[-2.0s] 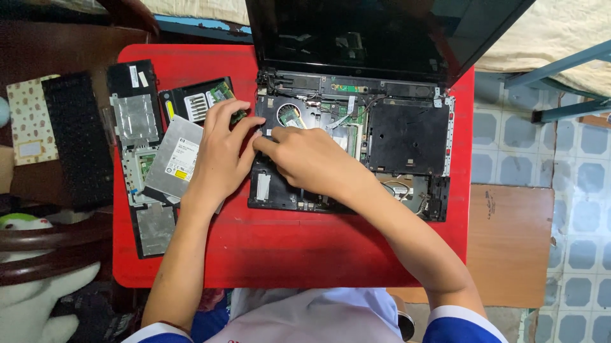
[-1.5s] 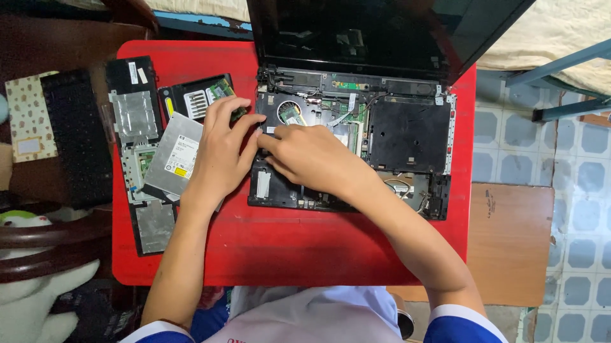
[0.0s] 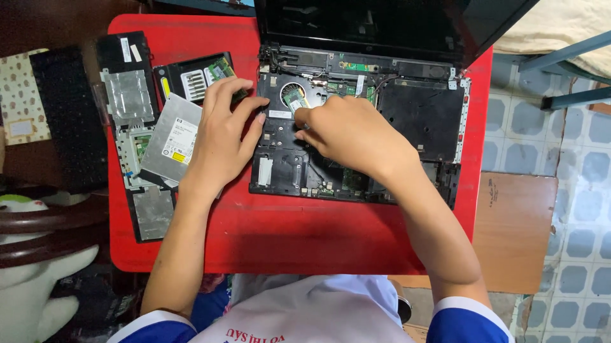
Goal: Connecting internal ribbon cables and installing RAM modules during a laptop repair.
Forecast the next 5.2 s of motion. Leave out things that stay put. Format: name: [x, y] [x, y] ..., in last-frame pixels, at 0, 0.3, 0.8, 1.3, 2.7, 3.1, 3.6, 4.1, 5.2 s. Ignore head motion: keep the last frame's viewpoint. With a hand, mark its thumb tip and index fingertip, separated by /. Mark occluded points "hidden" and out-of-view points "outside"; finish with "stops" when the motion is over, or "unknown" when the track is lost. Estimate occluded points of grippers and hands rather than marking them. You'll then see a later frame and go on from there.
right hand: [305, 133]/[310, 131] [304, 133]/[310, 130] [305, 133]/[309, 133] [306, 133]/[309, 132] [312, 145]/[299, 127] [306, 143]/[296, 133] [301, 140]/[296, 132] [308, 142]/[301, 134] [308, 145]/[299, 138]

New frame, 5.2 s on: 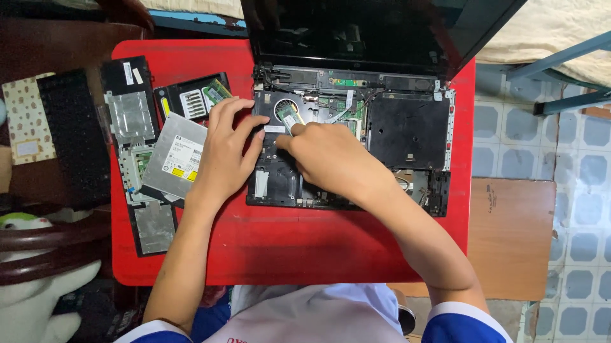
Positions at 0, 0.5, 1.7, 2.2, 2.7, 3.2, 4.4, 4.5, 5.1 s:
small white screwdriver: hidden hidden [446, 80] [494, 40] [526, 53] [499, 74] [442, 87] [431, 87] [434, 86]
right hand: [301, 157]/[292, 151] [315, 138]/[302, 124] [423, 78]/[422, 64] [477, 36]/[483, 35] [548, 35]/[531, 62] [489, 60]/[481, 43] [423, 83]/[419, 74] [410, 87]/[409, 77] [418, 82]/[413, 72]

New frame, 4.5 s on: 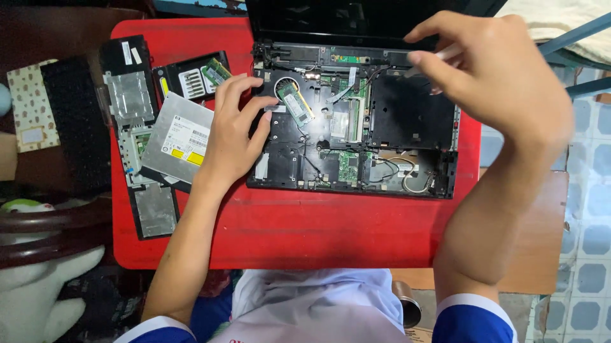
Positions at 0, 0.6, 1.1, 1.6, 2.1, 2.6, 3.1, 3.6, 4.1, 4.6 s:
small white screwdriver: [437, 58] [440, 56] [478, 61] [413, 98] [413, 97] [414, 100] [405, 110] [408, 116] [410, 113] [417, 101]
left hand: [268, 111]/[274, 102] [264, 106]/[271, 98] [277, 264]/[286, 263] [311, 296]/[293, 275] [306, 292]/[292, 293] [306, 290]/[309, 296] [320, 291]/[310, 264] [300, 301]/[311, 258] [322, 126]/[331, 96] [309, 126]/[315, 103]
right hand: [415, 58]/[414, 49] [423, 52]/[418, 42] [457, 56]/[452, 44] [410, 88]/[406, 85] [412, 90]/[405, 86] [415, 96]/[408, 90] [406, 107]/[400, 100] [408, 111]/[404, 103] [407, 108]/[403, 100] [413, 97]/[414, 86]

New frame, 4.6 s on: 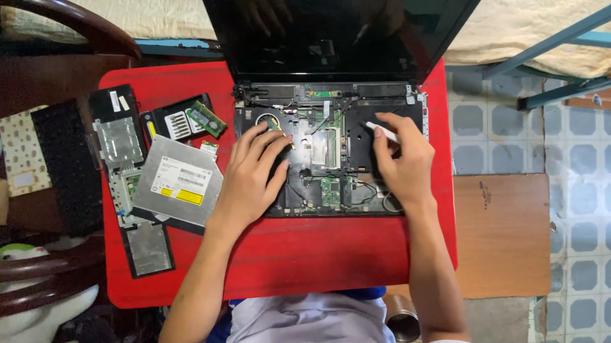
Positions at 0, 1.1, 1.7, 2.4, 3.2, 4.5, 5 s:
small white screwdriver: [383, 131] [405, 132] [438, 131] [404, 137] [389, 150] [381, 147] [354, 130]
left hand: [287, 160]/[290, 139] [303, 176]/[309, 158] [311, 186]/[319, 168] [314, 182]/[324, 167] [303, 169]/[311, 158] [303, 168]/[311, 155] [303, 170]/[310, 153]
right hand: [380, 128]/[379, 118] [399, 127]/[401, 113] [439, 119]/[435, 117] [403, 128]/[401, 120] [387, 141]/[385, 133] [377, 138]/[373, 127] [357, 133]/[354, 126]

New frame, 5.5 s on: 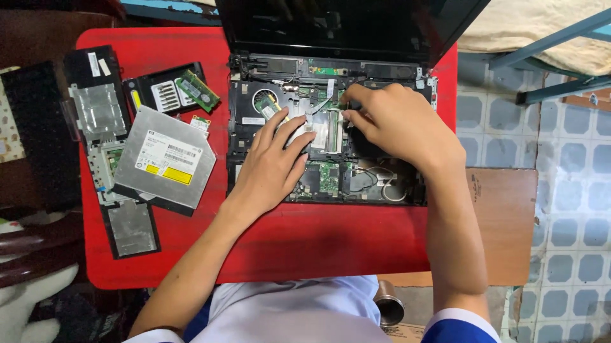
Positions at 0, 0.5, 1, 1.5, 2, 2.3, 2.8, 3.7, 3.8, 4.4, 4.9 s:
small white screwdriver: [345, 111] hidden hidden hidden hidden hidden hidden [359, 87] stops
left hand: [303, 155]/[312, 137] [303, 155]/[310, 139] [303, 155]/[311, 139] [304, 156]/[311, 140] [304, 156]/[311, 140] [304, 156]/[311, 140] [304, 156]/[311, 140] [305, 156]/[312, 139] [305, 156]/[313, 139] [266, 129]/[269, 109] [273, 133]/[275, 110]
right hand: [354, 116]/[353, 109] [353, 106]/[346, 90] [350, 112]/[345, 101] [348, 114]/[343, 101] [349, 112]/[343, 101] [349, 111]/[341, 97] [349, 110]/[340, 93] [354, 85]/[353, 62] [355, 83]/[355, 59] [357, 81]/[356, 61] [355, 77]/[354, 65]

